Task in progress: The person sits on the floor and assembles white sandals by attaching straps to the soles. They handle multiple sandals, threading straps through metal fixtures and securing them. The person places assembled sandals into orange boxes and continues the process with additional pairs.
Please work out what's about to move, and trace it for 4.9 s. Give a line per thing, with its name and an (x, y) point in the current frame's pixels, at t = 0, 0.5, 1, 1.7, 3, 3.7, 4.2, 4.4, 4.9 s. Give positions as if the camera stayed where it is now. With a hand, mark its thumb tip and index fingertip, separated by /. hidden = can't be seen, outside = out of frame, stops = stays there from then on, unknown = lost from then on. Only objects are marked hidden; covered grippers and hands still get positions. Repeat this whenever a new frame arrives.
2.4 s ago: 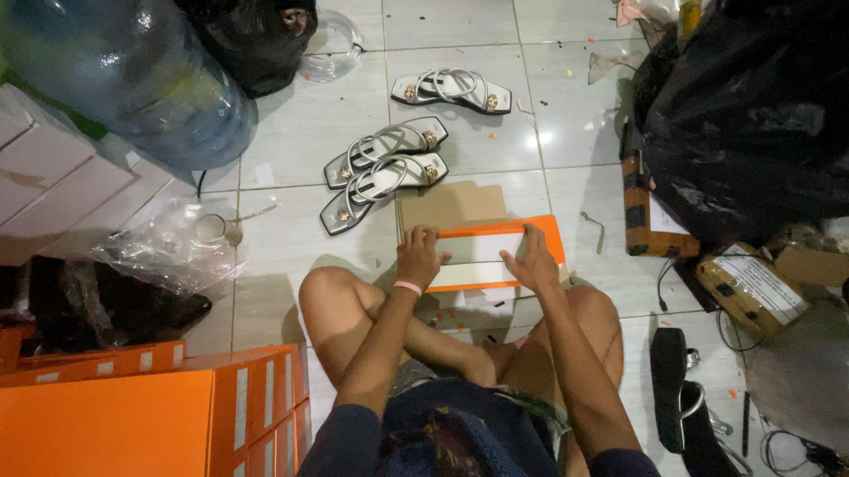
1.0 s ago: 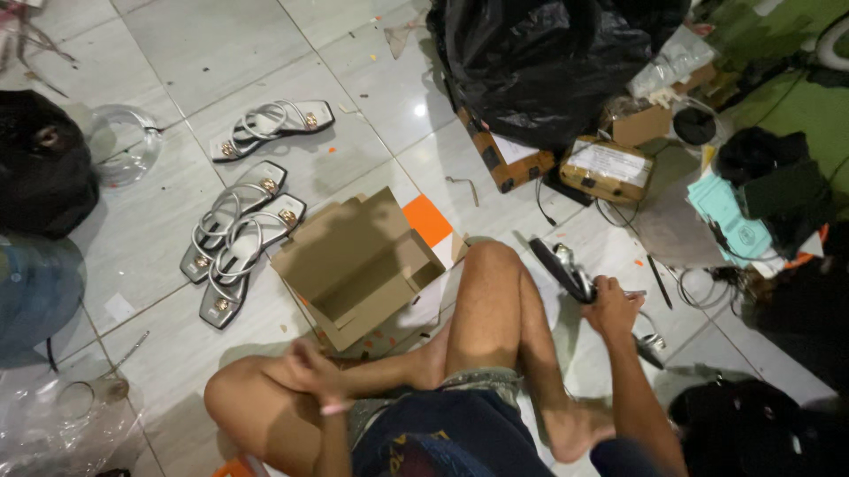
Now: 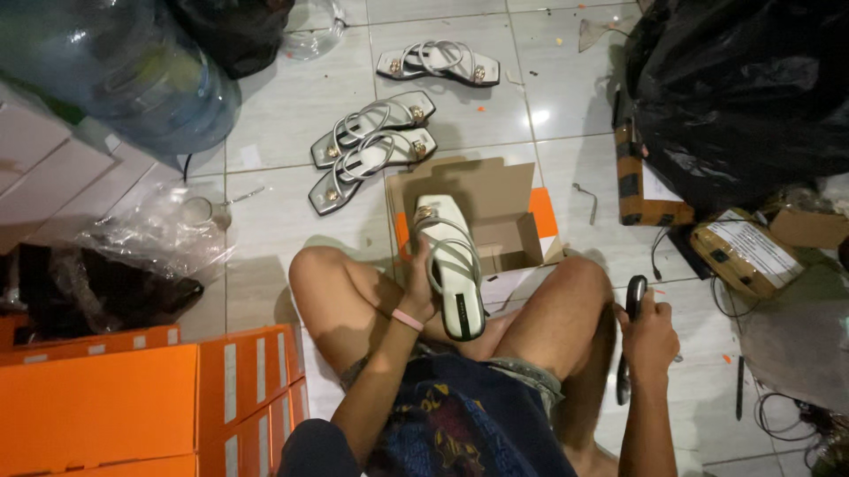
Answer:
white strappy sandal: (448, 265) (449, 274) (363, 304) (356, 293) (350, 297) (320, 308) (320, 313) (329, 323) (349, 310)
white strappy sandal: (631, 334) (599, 323) stops
left hand: (419, 238)/(441, 234) (422, 246)/(460, 253) (351, 299)/(349, 284) (366, 310)/(368, 303) (379, 329)/(376, 326) (347, 337)/(348, 336) (361, 336)/(362, 335) (347, 353)/(346, 355) (386, 334)/(373, 346)
right hand: (613, 311)/(644, 289) (489, 294)/(484, 282) (403, 313)/(399, 308) (393, 297)/(390, 289) (389, 330)/(392, 328) (390, 329)/(385, 328) (385, 337)/(378, 334) (390, 338)/(386, 341) (388, 340)/(383, 334)

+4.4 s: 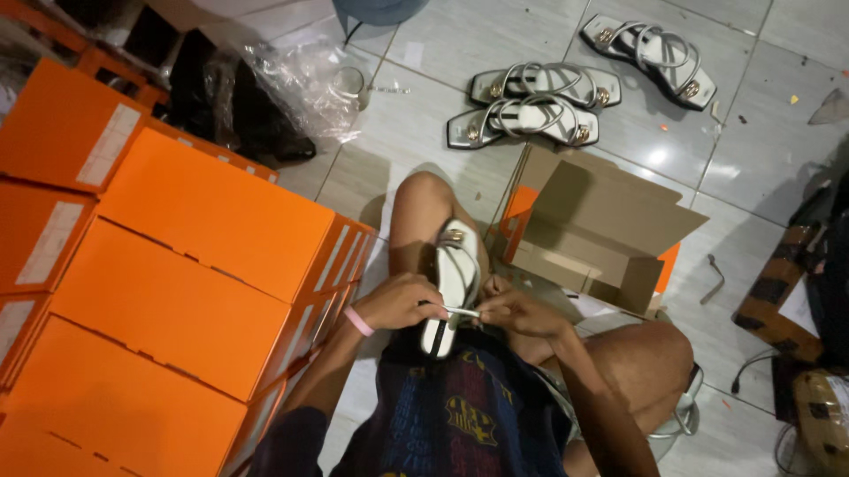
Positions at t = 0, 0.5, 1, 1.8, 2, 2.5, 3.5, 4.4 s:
white strappy sandal: (451, 285) (470, 280) (471, 289) (489, 293) (486, 302) (482, 304) (475, 300) (487, 297)
left hand: (443, 315)/(437, 314) (481, 315)/(460, 317) (458, 307)/(456, 311) (478, 309)/(473, 308) (472, 312)/(470, 314) (484, 326)/(479, 323) (468, 315)/(469, 315) (476, 314)/(473, 312)
right hand: (482, 320)/(473, 319) (478, 320)/(473, 311) (481, 325)/(483, 321) (497, 327)/(494, 327) (509, 338)/(505, 335) (497, 333)/(500, 344) (513, 338)/(509, 342) (504, 330)/(500, 327)

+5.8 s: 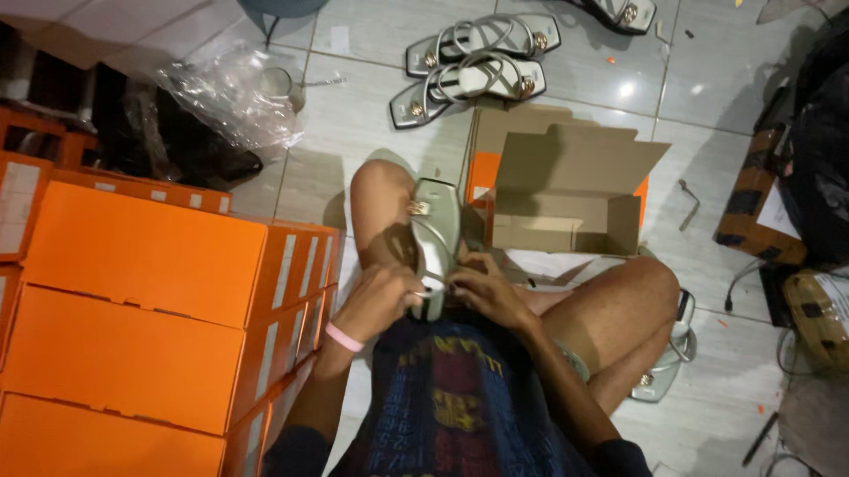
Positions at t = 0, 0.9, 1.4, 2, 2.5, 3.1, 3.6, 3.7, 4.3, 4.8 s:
white strappy sandal: (434, 248) (421, 256) (453, 267) (474, 267) (413, 285) stops
white strappy sandal: (670, 350) (670, 350) (670, 350) (693, 345) (733, 282) (446, 269) (415, 227) (416, 232) stops
left hand: (418, 299)/(421, 294) (412, 324)/(410, 302) (459, 312)/(458, 289) (508, 312)/(509, 282) (562, 325)/(576, 305) (451, 287)/(452, 274) (409, 261)/(411, 254) (406, 261)/(408, 255) (405, 262)/(408, 257) (410, 268)/(417, 262)
right hand: (462, 296)/(456, 282) (429, 218)/(424, 191) (727, 346)/(730, 348) (733, 351)/(716, 344) (800, 335)/(767, 330) (464, 264)/(454, 263) (433, 240)/(432, 244) (430, 245)/(429, 247) (433, 253)/(433, 251) (445, 254)/(436, 253)

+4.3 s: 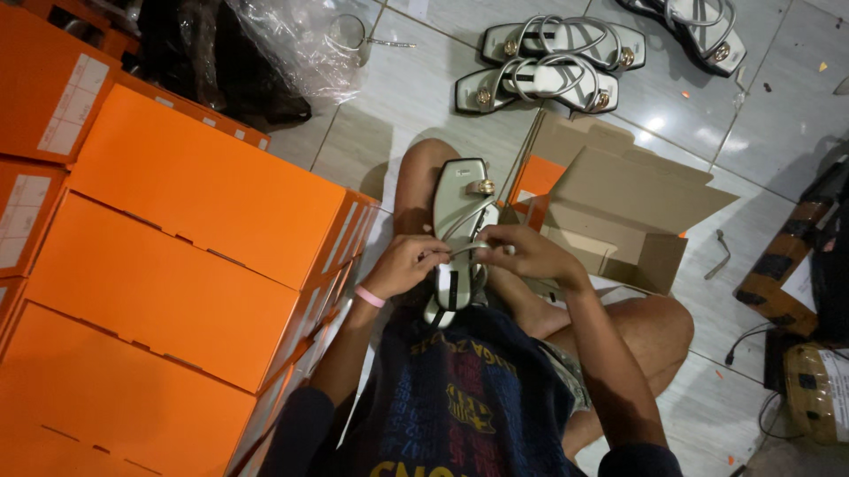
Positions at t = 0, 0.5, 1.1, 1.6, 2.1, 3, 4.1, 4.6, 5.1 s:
white strappy sandal: (459, 231) (462, 230) (464, 241) (460, 255) (568, 300) (630, 360) (625, 365) (631, 376) (635, 374)
left hand: (445, 258)/(447, 252) (451, 266)/(459, 261) (465, 273)/(466, 272) (464, 285)/(463, 283) (592, 350)/(603, 344) (644, 385)/(635, 373) (628, 390)/(621, 379) (636, 395)/(636, 388) (653, 406)/(647, 396)
right hand: (480, 257)/(477, 254) (492, 262)/(481, 257) (480, 278)/(478, 278) (500, 301)/(497, 301) (629, 372)/(613, 361) (650, 407)/(641, 398) (624, 410)/(629, 397) (637, 414)/(636, 406) (658, 413)/(642, 411)

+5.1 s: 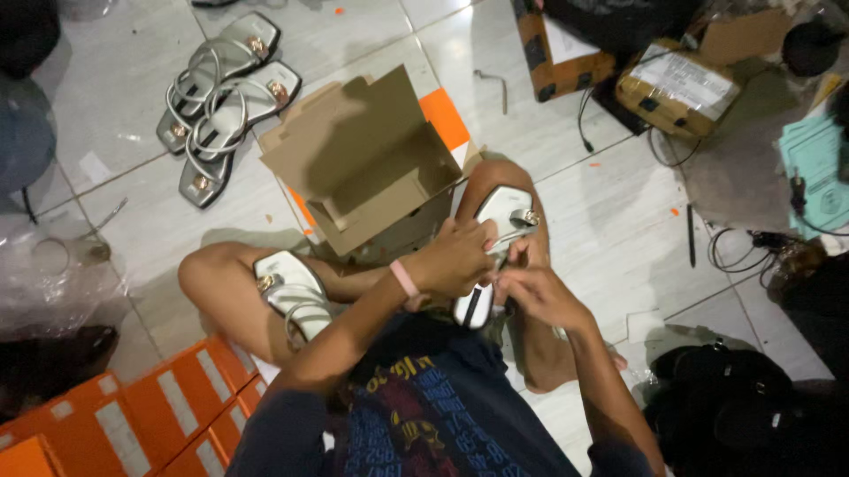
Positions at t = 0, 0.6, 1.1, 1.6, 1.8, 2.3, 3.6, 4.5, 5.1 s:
white strappy sandal: (494, 254) (490, 249) (489, 255) (481, 252) (460, 255) (460, 272) (470, 278) (474, 273) (477, 269)
left hand: (489, 284)/(484, 278) (484, 288)/(477, 288) (477, 287)/(474, 293) (475, 292)/(473, 286) (459, 292)/(458, 286) (474, 312)/(465, 302) (437, 315)/(430, 301) (476, 307)/(471, 298) (468, 310)/(468, 314)
right hand: (500, 282)/(495, 290) (517, 298)/(506, 280) (521, 304)/(515, 306) (489, 300)/(489, 297) (512, 306)/(513, 311) (479, 312)/(476, 312) (483, 311)/(478, 301) (491, 306)/(484, 299) (517, 310)/(511, 302)

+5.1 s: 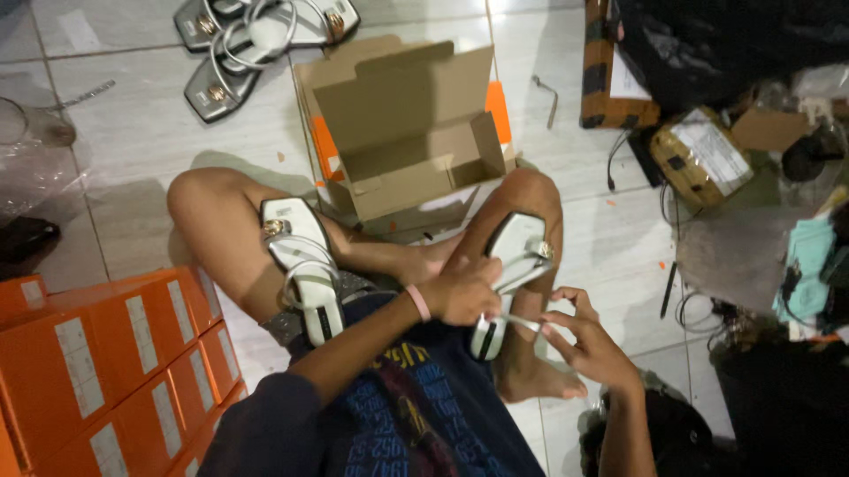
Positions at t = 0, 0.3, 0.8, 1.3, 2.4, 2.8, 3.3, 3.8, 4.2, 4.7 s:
white strappy sandal: (304, 268) (304, 268) (304, 268) (304, 268) (312, 274) (314, 268) (430, 180) (455, 181) (449, 162) (400, 194)
white strappy sandal: (508, 281) (513, 275) (504, 275) (499, 275) (502, 285) (503, 290) (514, 289) (518, 289) (522, 277) (555, 257)
left hand: (486, 318)/(484, 322) (500, 316)/(504, 311) (483, 302)/(482, 303) (480, 302)/(489, 276) (313, 312)/(293, 301) (339, 320)/(284, 294) (403, 235)/(384, 175) (409, 189)/(418, 170) (409, 188)/(416, 165) (400, 258)/(392, 222)
right hand: (541, 333)/(535, 323) (539, 327)/(516, 306) (522, 318)/(517, 318) (537, 284)/(539, 266) (527, 301)/(528, 294) (567, 252)/(568, 245) (565, 251)/(565, 240) (573, 256)/(570, 245) (584, 241)/(575, 229) (618, 213)/(611, 204)

